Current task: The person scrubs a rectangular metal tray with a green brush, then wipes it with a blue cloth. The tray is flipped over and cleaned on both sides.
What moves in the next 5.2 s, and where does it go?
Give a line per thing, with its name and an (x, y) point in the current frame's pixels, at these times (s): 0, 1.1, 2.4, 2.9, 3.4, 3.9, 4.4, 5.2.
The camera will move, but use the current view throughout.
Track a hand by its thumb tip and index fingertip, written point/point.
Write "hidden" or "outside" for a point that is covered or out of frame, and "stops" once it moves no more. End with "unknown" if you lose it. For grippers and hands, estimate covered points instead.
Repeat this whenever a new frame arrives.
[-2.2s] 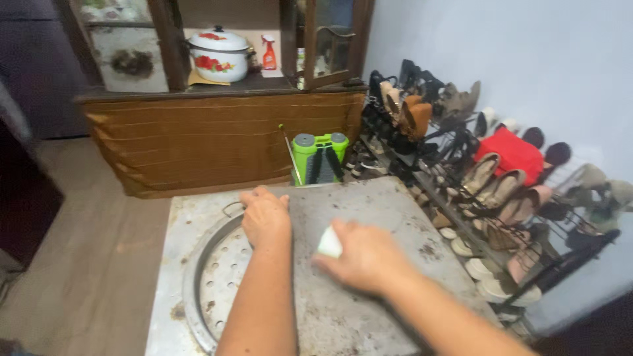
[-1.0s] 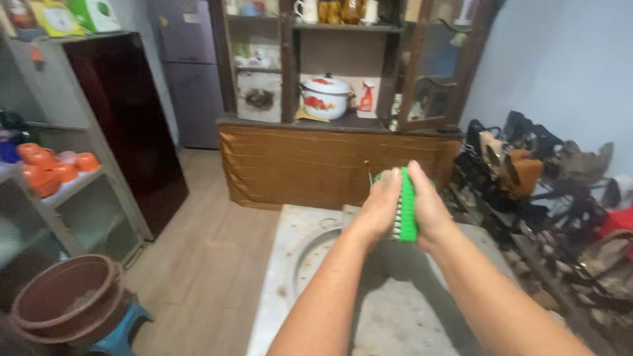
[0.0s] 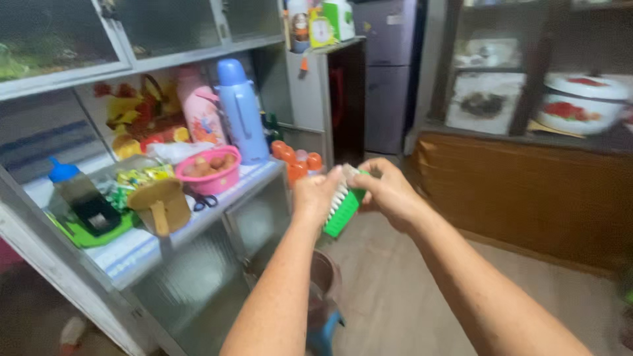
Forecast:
rectangular metal tray: (429, 276) (429, 276) (429, 276) (422, 281) (394, 189) (394, 252) (402, 324) (385, 341)
blue cloth: hidden hidden hidden hidden (437, 337) (571, 283) (502, 208) (443, 299)
left hand: (340, 169)/(340, 189) (308, 192)/(296, 203) (419, 244)/(417, 246) (386, 215)/(382, 216) (315, 161)/(319, 163) (311, 192)/(314, 199) (334, 228)/(339, 233) (328, 251)/(304, 246)
right hand: (352, 179)/(357, 171) (276, 250)/(288, 228) (467, 269)/(470, 264) (499, 244)/(513, 241) (436, 319)/(436, 285) (612, 271)/outside (578, 184)/(608, 171) (462, 280)/(482, 274)

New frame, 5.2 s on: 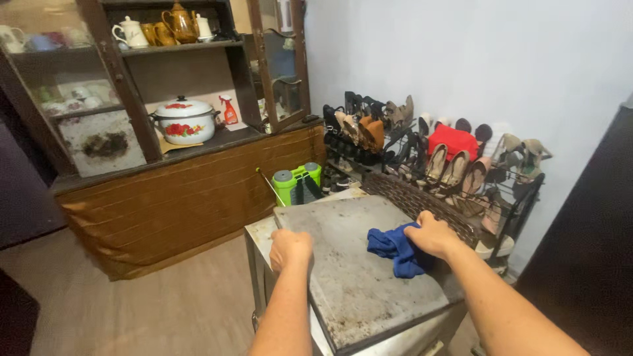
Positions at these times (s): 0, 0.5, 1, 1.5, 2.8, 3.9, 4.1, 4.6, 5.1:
rectangular metal tray: (361, 267) (366, 254) (369, 253) (378, 242) (386, 235) (390, 258) (386, 257) (385, 263) (368, 249)
blue cloth: (399, 249) (395, 233) (396, 233) (353, 281) (313, 215) (366, 218) (389, 201) (379, 206) (394, 196)
left hand: (300, 235)/(278, 237) (289, 228)/(274, 233) (311, 234)/(291, 244) (318, 232)/(294, 244) (303, 235)/(297, 246) (297, 227)/(287, 241) (298, 229)/(287, 243) (296, 232)/(285, 246) (289, 207)/(279, 221)
right hand: (408, 230)/(421, 222) (411, 206)/(421, 206) (410, 210)/(419, 203) (344, 276)/(347, 261) (283, 212)/(290, 203) (360, 212)/(362, 204) (378, 193)/(386, 184) (365, 204)/(367, 198) (390, 191)/(401, 181)

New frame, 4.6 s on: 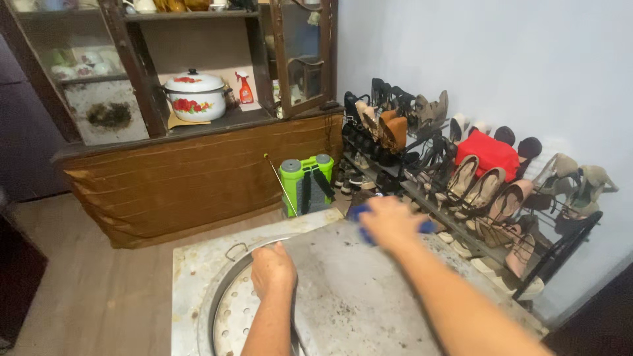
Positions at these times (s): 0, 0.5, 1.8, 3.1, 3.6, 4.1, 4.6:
rectangular metal tray: (381, 297) (363, 273) (367, 274) (361, 267) (361, 266) (356, 277) (378, 275)
blue cloth: (384, 222) (404, 210) (409, 282) (359, 354) (398, 303) (388, 214) (308, 242)
left hand: (279, 244)/(266, 257) (275, 212)/(263, 226) (384, 233)/(363, 213) (311, 254)/(259, 240) (307, 250)/(257, 238) (285, 252)/(258, 244) (279, 257)/(265, 252)
right hand: (367, 218)/(371, 210) (401, 204)/(416, 193) (392, 297)/(391, 279) outside/(347, 340) (378, 317)/(376, 290) (374, 211)/(379, 199) (296, 238)/(294, 225)

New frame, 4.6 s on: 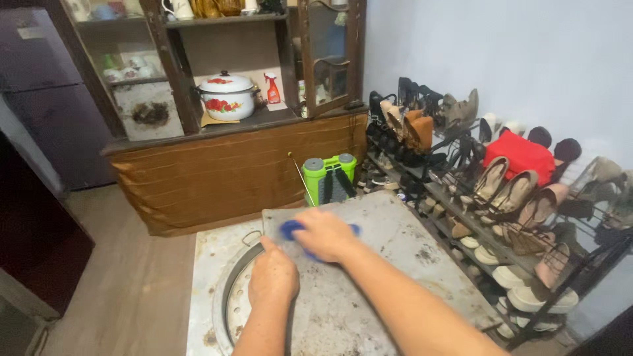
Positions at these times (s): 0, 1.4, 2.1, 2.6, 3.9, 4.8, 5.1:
rectangular metal tray: (376, 272) (373, 259) (375, 265) (362, 271) (371, 269) (375, 167) (421, 89)
blue cloth: (312, 236) (307, 343) (313, 337) (451, 329) (320, 212) (485, 151) (566, 105)
left hand: (280, 248)/(268, 244) (295, 239)/(295, 252) (287, 237)/(275, 245) (286, 237)/(273, 243) (275, 242)/(267, 255) (295, 119)/(294, 121) (252, 65)/(291, 71)
right hand: (300, 232)/(298, 219) outside/(297, 351) outside (449, 348)/(439, 323) (299, 204)/(307, 195) (485, 130)/(482, 125) (565, 91)/(582, 61)

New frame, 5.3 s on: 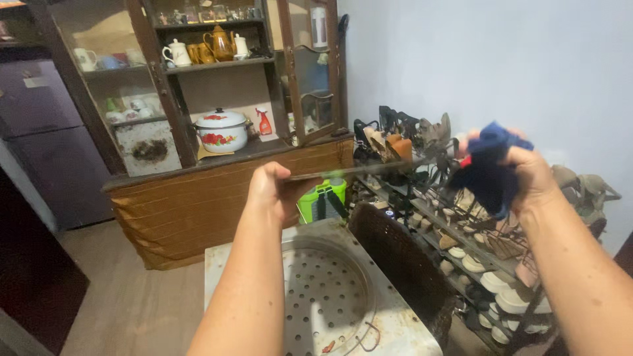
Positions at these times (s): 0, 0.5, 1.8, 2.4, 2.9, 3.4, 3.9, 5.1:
rectangular metal tray: (371, 166) (380, 263) (382, 296) (381, 289) (380, 283) (381, 285) stops
blue cloth: (492, 170) (461, 247) (363, 230) (340, 227) (313, 235) (309, 248) (320, 299) (302, 237)
left hand: (281, 161)/(299, 156) (305, 259)/(310, 239) (287, 263)/(284, 262) (287, 257)/(285, 263) (286, 249)/(286, 260) (277, 243)/(290, 255) (295, 253)/(291, 259) (295, 256)/(279, 260)
right hand: (501, 160)/(484, 138) (454, 248)/(443, 236) (342, 235)/(348, 225) (341, 234)/(336, 224) (302, 243)/(302, 233) (296, 263)/(288, 255) (324, 322)/(310, 306) (304, 252)/(293, 236)

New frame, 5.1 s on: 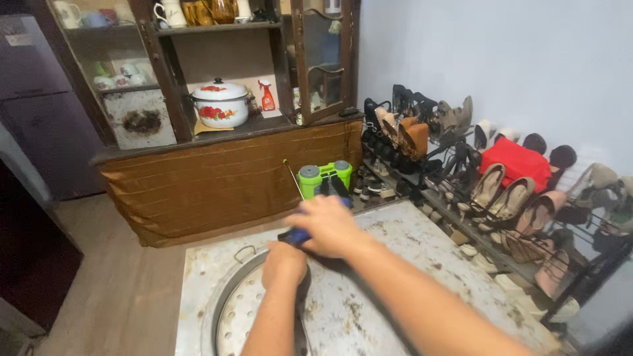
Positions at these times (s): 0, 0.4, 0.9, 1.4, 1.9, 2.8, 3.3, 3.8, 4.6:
rectangular metal tray: (396, 292) (389, 286) (382, 289) (378, 297) (384, 301) (418, 308) (407, 297) (403, 296) (392, 295)
blue cloth: (305, 229) (313, 223) (364, 213) (373, 207) (432, 240) (318, 324) outside outside (389, 303)
left hand: (295, 249)/(276, 251) (282, 243)/(280, 251) (281, 246)/(279, 253) (285, 245)/(281, 252) (286, 242)/(282, 250) (296, 239)/(300, 245) (291, 239)/(297, 240) (313, 235)/(295, 226) (344, 255)/(326, 232)
right hand: (306, 247)/(294, 227) (317, 231)/(311, 220) (372, 219)/(361, 209) (384, 213)/(374, 195) (438, 254)/(449, 247) (295, 296)/(295, 285) outside outside (363, 274)/(357, 258)

